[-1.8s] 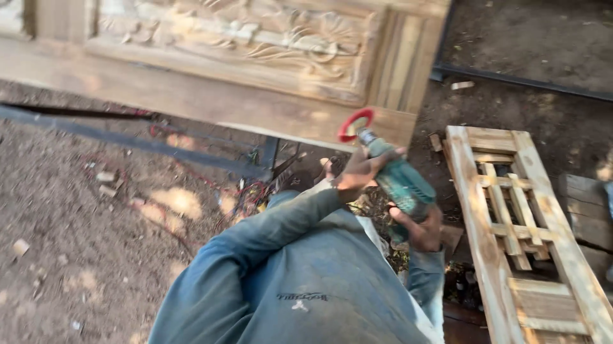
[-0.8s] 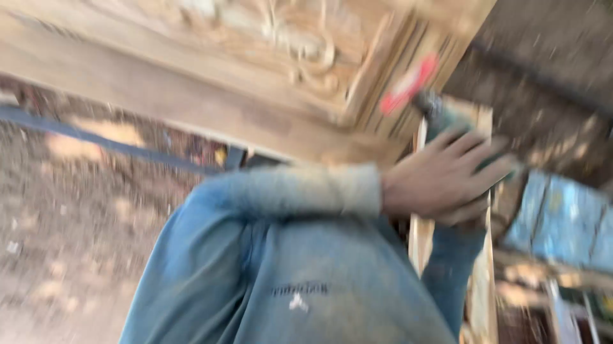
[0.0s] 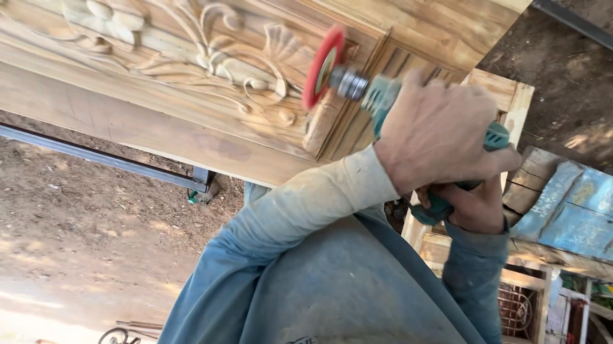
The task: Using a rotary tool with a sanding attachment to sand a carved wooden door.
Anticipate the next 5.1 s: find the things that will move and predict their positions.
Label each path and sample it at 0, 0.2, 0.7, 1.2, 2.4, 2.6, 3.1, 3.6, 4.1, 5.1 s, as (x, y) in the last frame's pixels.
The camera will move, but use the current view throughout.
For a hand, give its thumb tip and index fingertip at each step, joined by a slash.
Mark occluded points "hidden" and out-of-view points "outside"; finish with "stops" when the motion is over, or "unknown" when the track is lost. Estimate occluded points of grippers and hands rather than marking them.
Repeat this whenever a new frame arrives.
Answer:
teal power drill with red sanding wheel: (421, 119) (428, 109) (430, 119) (429, 121) (424, 119) (422, 131) (386, 170) (378, 170) (400, 166) (409, 171)
left hand: (516, 153)/(455, 139) (531, 147)/(465, 135) (527, 141)/(466, 133) (528, 150)/(475, 122) (531, 153)/(482, 116) (525, 167)/(479, 130) (458, 206)/(412, 189) (457, 187)/(402, 173) (470, 213)/(429, 187) (458, 163)/(461, 160)
right hand: (435, 187)/(442, 164) (440, 186)/(447, 162) (440, 182)/(445, 158) (442, 190)/(440, 170) (435, 191)/(437, 176) (429, 199)/(433, 178) (404, 228)/(406, 203) (407, 220)/(408, 198) (397, 228)/(407, 195) (384, 199)/(383, 197)

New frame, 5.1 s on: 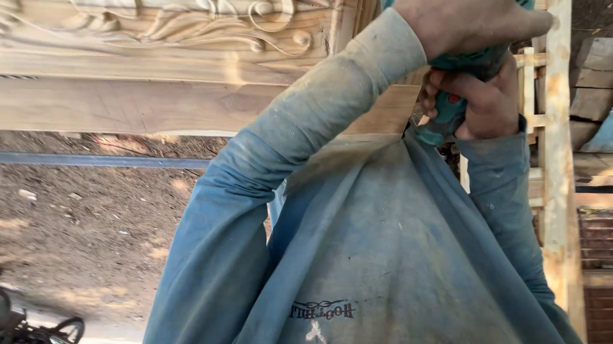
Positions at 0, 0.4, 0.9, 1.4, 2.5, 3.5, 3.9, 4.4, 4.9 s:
teal power drill with red sanding wheel: (460, 43) (437, 37) outside outside (304, 32) (299, 10) (303, 7) (317, 24) (317, 31)
left hand: (517, 17)/(520, 10) (526, 59)/(481, 25) (540, 86)/(525, 29) (456, 66)/(416, 51) outside outside outside outside outside
right hand: (439, 77)/(438, 76) (429, 111)/(429, 98) (423, 98)/(432, 67) (475, 85)/(475, 59) (301, 105)/(340, 46) (306, 88)/(335, 5) (304, 86)/(325, 0) (318, 95)/(337, 23) (312, 103)/(324, 25)

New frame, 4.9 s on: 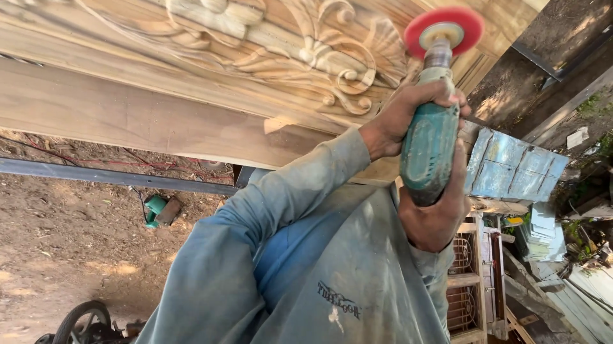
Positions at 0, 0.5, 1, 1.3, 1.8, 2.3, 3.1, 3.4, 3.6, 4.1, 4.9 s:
teal power drill with red sanding wheel: (431, 129) (435, 123) (430, 129) (442, 138) (425, 138) (425, 136) (435, 146) (417, 143) (417, 140) (412, 127) (400, 117)
left hand: (450, 95)/(459, 101) (447, 90)/(462, 96) (443, 92)/(466, 94) (452, 102)/(471, 105) (448, 104)/(456, 110) (443, 99)/(456, 107) (462, 104)/(472, 112) (441, 104)/(450, 113) (442, 103)/(454, 112) (427, 87)/(452, 98) (410, 72)/(441, 84)
right hand: (408, 175)/(461, 139) (414, 173)/(466, 133) (413, 179)/(466, 132) (421, 188)/(469, 144) (401, 184)/(457, 152) (401, 187)/(457, 141) (404, 191)/(461, 147) (388, 191)/(440, 148) (390, 191)/(447, 144) (388, 193)/(453, 130) (374, 190)/(430, 114)

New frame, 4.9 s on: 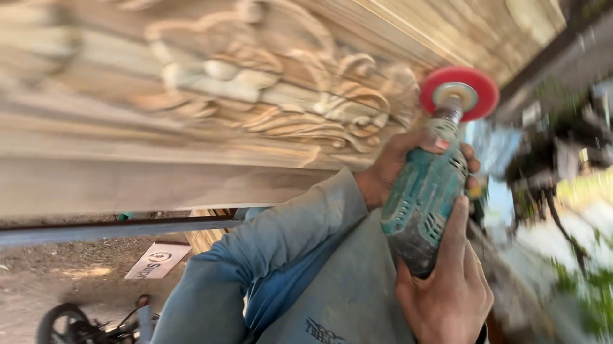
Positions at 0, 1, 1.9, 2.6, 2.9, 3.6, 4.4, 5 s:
teal power drill with red sanding wheel: (428, 186) (413, 218) (384, 203) (383, 204) (436, 186) (410, 260) (416, 219) (368, 160)
left hand: (439, 142)/(467, 151) (427, 205)/(435, 183) (399, 188)/(413, 161) (400, 194)/(415, 165) (451, 172)/(460, 152) (428, 266)/(419, 243) (453, 222)/(413, 171) (402, 162)/(352, 111)
right hand: (402, 256)/(464, 195) (389, 242)/(438, 234) (369, 233)/(416, 215) (371, 224)/(418, 209) (413, 219)/(467, 206) (398, 266)/(428, 250) (365, 252)/(384, 235) (327, 198)/(329, 180)

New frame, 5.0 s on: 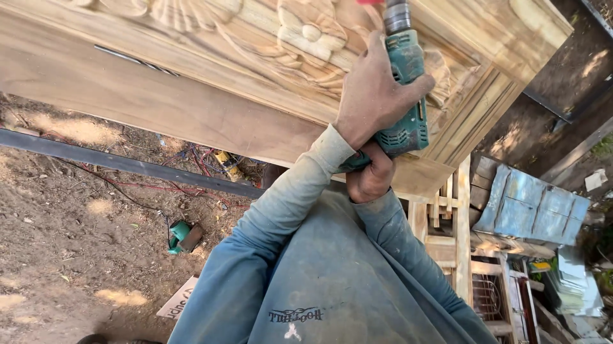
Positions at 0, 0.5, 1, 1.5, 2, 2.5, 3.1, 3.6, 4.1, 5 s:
teal power drill with red sanding wheel: (404, 96) (427, 125) (505, 232) (454, 216) (444, 132) (438, 108) (452, 108) (444, 112) (452, 114) (442, 114)
left hand: (431, 77)/(392, 50) (453, 109)/(415, 89) (503, 302)/(504, 225) (357, 302)/(346, 280) (469, 188)/(497, 146) (471, 142)/(460, 119) (501, 133)/(482, 106) (500, 139)/(486, 101) (497, 148)/(483, 116) (487, 145)/(468, 116)
right hand: (369, 143)/(372, 129) (389, 171)/(396, 154) (435, 236)/(436, 207) (431, 246)/(429, 226) (437, 157)/(427, 144) (427, 151)/(425, 147) (445, 148)/(436, 141) (441, 151)/(432, 146) (436, 155)/(428, 148) (428, 167)/(423, 159)

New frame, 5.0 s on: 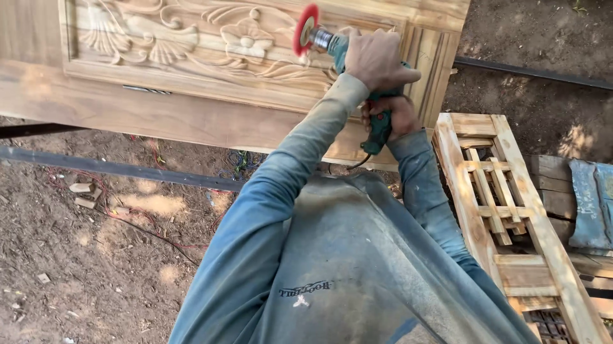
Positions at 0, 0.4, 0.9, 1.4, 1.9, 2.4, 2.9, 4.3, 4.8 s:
teal power drill with red sanding wheel: (366, 64) (363, 80) (379, 70) (353, 56) (365, 72) (371, 75) (341, 76) (318, 77) (280, 122)
left hand: (416, 74)/(390, 58) (412, 87)/(385, 81) (422, 103)/(401, 84) (398, 84)/(375, 67) (410, 99)/(386, 87) (410, 105)/(391, 87) (348, 76)/(340, 41) (338, 64)/(329, 64) (292, 95)/(283, 92)
right hand: (381, 116)/(375, 112) (378, 122)/(369, 118) (369, 121)/(371, 108) (347, 101)/(348, 98) (357, 117)/(359, 112) (352, 113)/(357, 105) (333, 121)/(360, 86) (320, 117)/(341, 86) (304, 149)/(308, 113)

